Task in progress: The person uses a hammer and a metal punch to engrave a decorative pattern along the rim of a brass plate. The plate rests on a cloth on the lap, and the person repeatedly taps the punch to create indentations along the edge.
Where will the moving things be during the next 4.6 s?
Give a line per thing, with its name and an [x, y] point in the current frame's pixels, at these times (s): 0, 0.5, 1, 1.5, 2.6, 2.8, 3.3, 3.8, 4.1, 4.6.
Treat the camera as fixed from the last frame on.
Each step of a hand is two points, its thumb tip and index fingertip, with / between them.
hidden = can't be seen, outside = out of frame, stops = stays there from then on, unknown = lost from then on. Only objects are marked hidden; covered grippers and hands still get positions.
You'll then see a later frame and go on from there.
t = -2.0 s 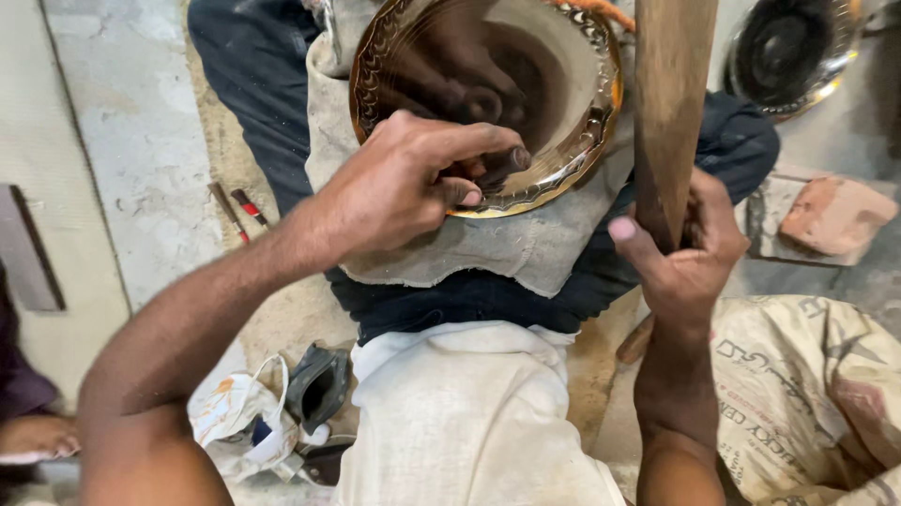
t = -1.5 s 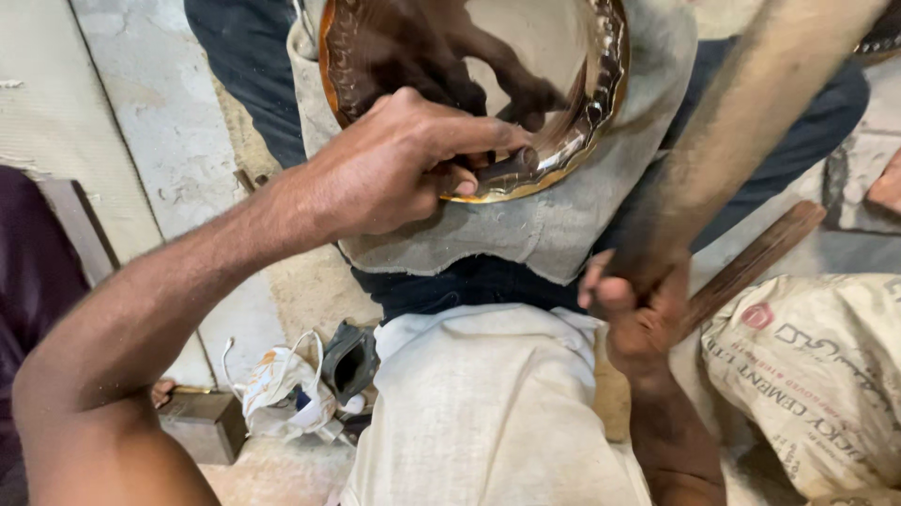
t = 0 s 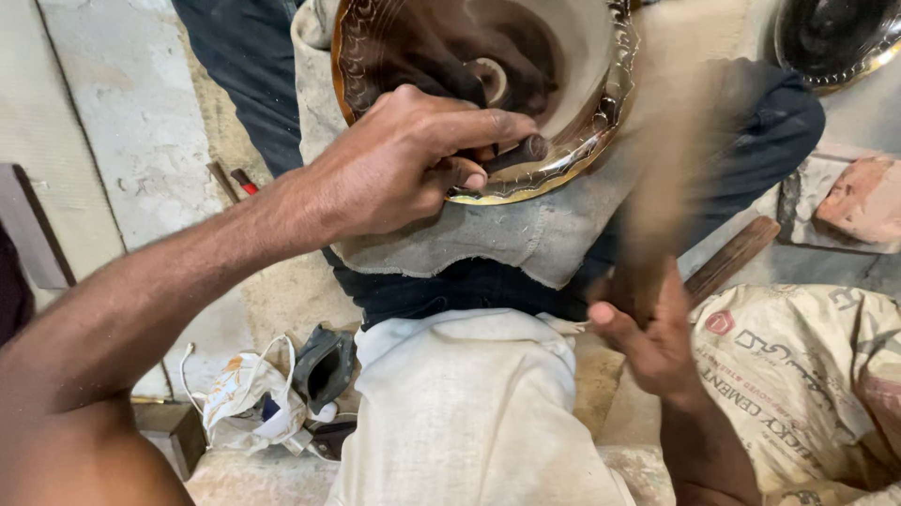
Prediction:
wooden mallet stick: [662, 155] [614, 170] [601, 157] [607, 143] [768, 141] [740, 126] [825, 198] [627, 141] [762, 124] [623, 135]
metal punch: [510, 156] [518, 162] [525, 157] [525, 155] [542, 156] stops
left hand: [460, 161]/[527, 120] [479, 173]/[539, 132] [494, 176]/[542, 120] [480, 161]/[547, 117] [503, 169]/[555, 121] [509, 171]/[560, 121] [522, 177]/[563, 116] [518, 172]/[561, 117] [513, 168]/[559, 119] [514, 174]/[554, 122]
right hand: [594, 311]/[611, 286] [594, 314]/[609, 295] [637, 290]/[640, 267] [635, 283]/[644, 262] [647, 289]/[646, 265] [674, 283]/[670, 254] [718, 273]/[702, 245] [656, 280]/[661, 252] [661, 280]/[659, 255] [659, 284]/[654, 262]

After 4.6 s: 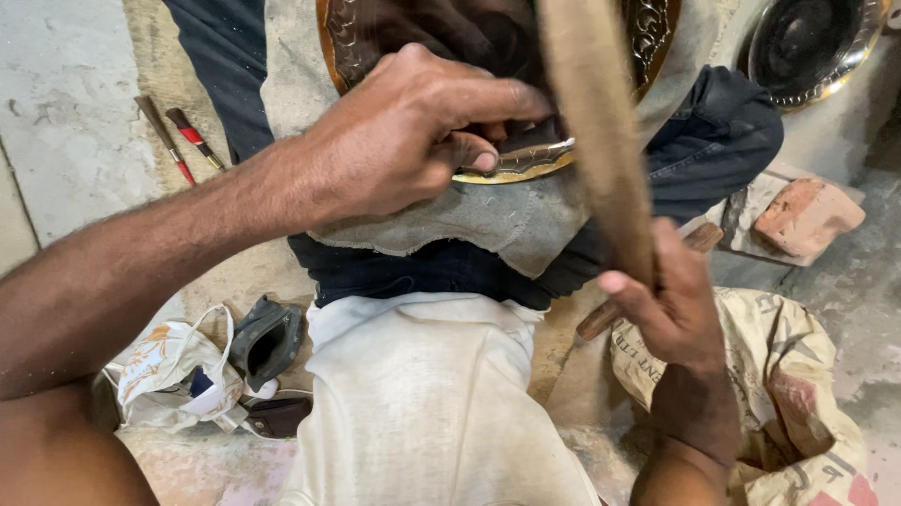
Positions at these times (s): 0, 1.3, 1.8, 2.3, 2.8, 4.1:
wooden mallet stick: [602, 126] [644, 109] [722, 73] [680, 91] [597, 79] [756, 64]
metal punch: [529, 134] [523, 127] [519, 116] [518, 115] [519, 120] [504, 112]
left hand: [497, 152]/[546, 102] [500, 149]/[547, 98] [499, 145]/[532, 81] [501, 147]/[535, 77] [505, 145]/[531, 86] [486, 146]/[515, 82]
right hand: [620, 277]/[615, 256] [649, 237]/[690, 174] [682, 194]/[728, 103] [671, 203]/[711, 128] [662, 205]/[729, 121] [699, 157]/[778, 50]

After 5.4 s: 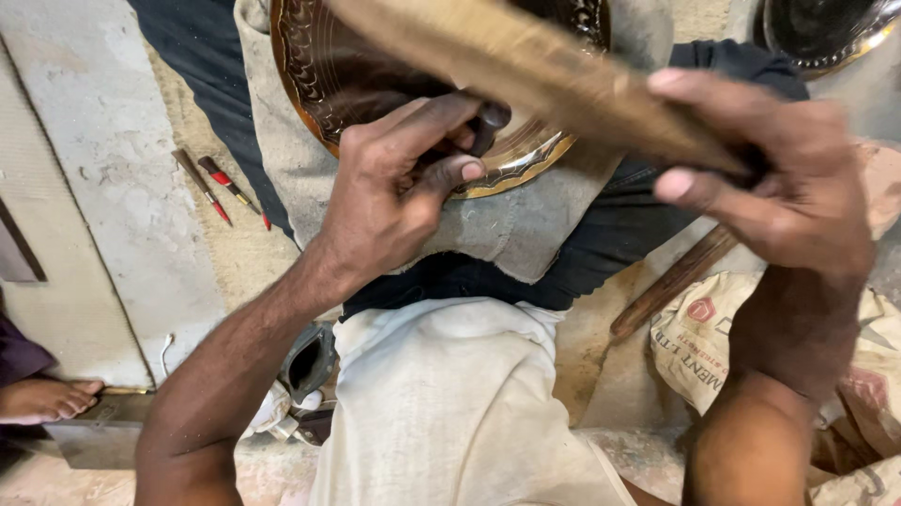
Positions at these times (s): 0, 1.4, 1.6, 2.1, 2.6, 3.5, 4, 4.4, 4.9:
wooden mallet stick: [535, 67] [663, 115] [708, 103] [610, 72] [750, 72] [582, 76] [629, 71] [705, 79] [779, 25]
metal punch: [484, 131] [530, 147] [539, 145] [522, 129] [524, 129] [532, 134] [534, 131] [537, 131] [442, 69]
engraved brass plate: [441, 59] [441, 59] [441, 59] [441, 59] [441, 59] [441, 59] [441, 59] [441, 59] [464, 49]
left hand: [480, 166]/[489, 103] [514, 170]/[546, 106] [508, 171]/[547, 108] [514, 162]/[527, 93] [511, 161]/[528, 98] [517, 160]/[533, 104] [524, 162]/[541, 101] [525, 166]/[541, 94] [464, 135]/[450, 57]
right hand: [653, 178]/[703, 58] [700, 224]/[734, 162] [700, 215]/[738, 160] [709, 193]/[783, 95] [705, 190]/[761, 88] [704, 196]/[742, 112] [714, 210]/[770, 116] [736, 196]/[790, 102] [644, 113]/[690, 82]

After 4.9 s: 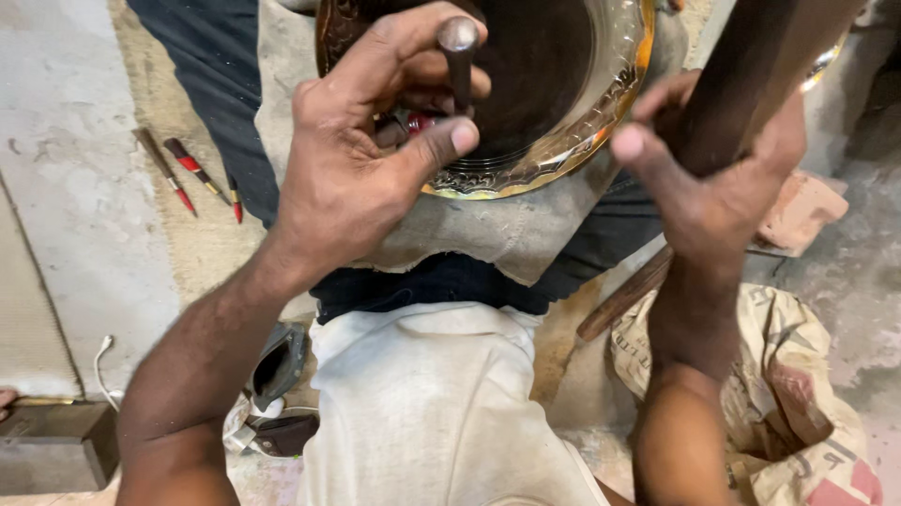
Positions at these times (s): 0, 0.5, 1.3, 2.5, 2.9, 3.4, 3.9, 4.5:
wooden mallet stick: [753, 63] [661, 111] [703, 130] [580, 107] [573, 118] [668, 115] [631, 116] [581, 106]
metal punch: [459, 70] [504, 148] [507, 167] [495, 139] [499, 141] [506, 140] [516, 148] [520, 144]
left hand: [472, 137]/[471, 60] [467, 161]/[522, 117] [460, 168]/[516, 138] [470, 154]/[508, 97] [466, 156]/[509, 104] [446, 148]/[513, 101] [461, 153]/[530, 112] [470, 156]/[531, 103]
right hand: [632, 131]/[673, 106] [589, 201]/[636, 171] [591, 268]/[609, 214] [632, 233]/[642, 190] [624, 237]/[632, 187] [628, 244]/[632, 185] [639, 245]/[688, 178] [676, 235]/[742, 168]

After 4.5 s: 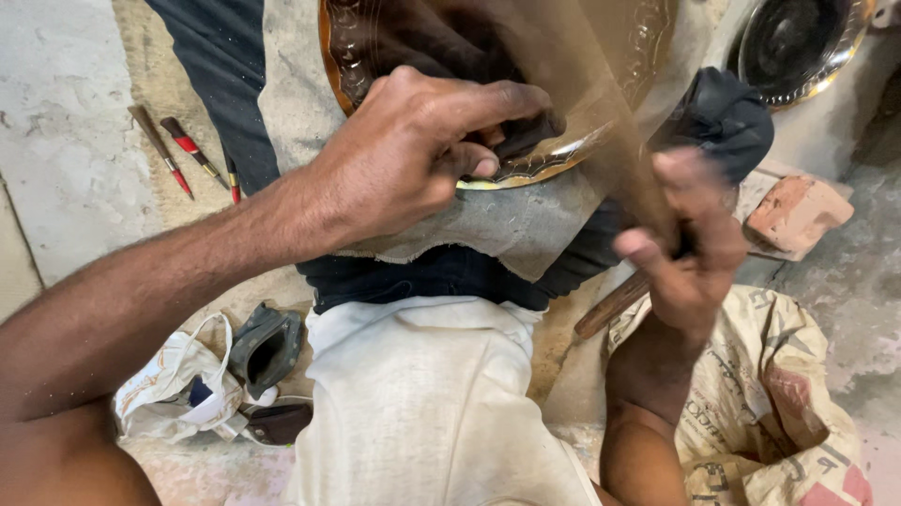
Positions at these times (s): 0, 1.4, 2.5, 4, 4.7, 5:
wooden mallet stick: [591, 98] [700, 111] [737, 110] [685, 117] [827, 126] [685, 111]
metal punch: [528, 135] [539, 138] [544, 129] [549, 138] [545, 125] [549, 126]
left hand: [476, 146]/[542, 93] [457, 138]/[549, 100] [502, 145]/[556, 90] [486, 146]/[558, 97] [521, 157]/[552, 96] [517, 151]/[559, 86]
right hand: [682, 234]/[752, 168] [649, 248]/[697, 188] [700, 220]/[762, 151] [668, 241]/[741, 167] [748, 216]/[839, 141] [708, 203]/[773, 124]

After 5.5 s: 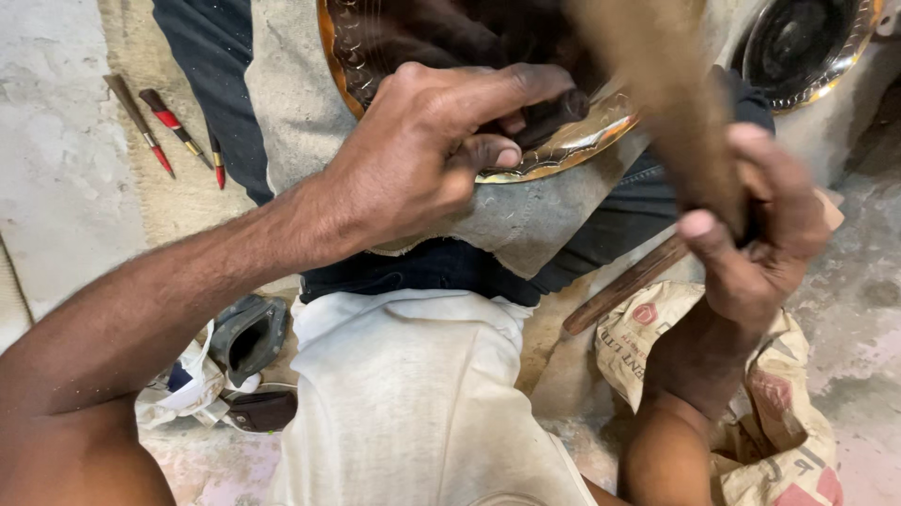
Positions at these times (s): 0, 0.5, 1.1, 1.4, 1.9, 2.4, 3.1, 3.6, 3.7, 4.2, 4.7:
wooden mallet stick: [669, 91] [777, 100] [709, 107] [742, 105] [644, 111] [788, 103] [654, 95] [677, 101] [815, 102] [801, 98] [613, 103]
left hand: [505, 140]/[568, 82] [499, 140]/[573, 84] [495, 141]/[574, 84] [520, 150]/[576, 90] [520, 150]/[575, 99] [521, 148]/[567, 85] [525, 140]/[569, 80] [516, 143]/[568, 84] [512, 142]/[567, 83] [516, 143]/[573, 84] [502, 144]/[563, 100]
right hand: [690, 212]/[750, 145] [700, 219]/[784, 145] [690, 236]/[739, 161] [703, 237]/[776, 159] [695, 223]/[766, 155] [747, 208]/[838, 129] [703, 203]/[770, 124] [728, 204]/[814, 130] [719, 203]/[803, 127] [712, 212]/[768, 140] [693, 230]/[758, 161]

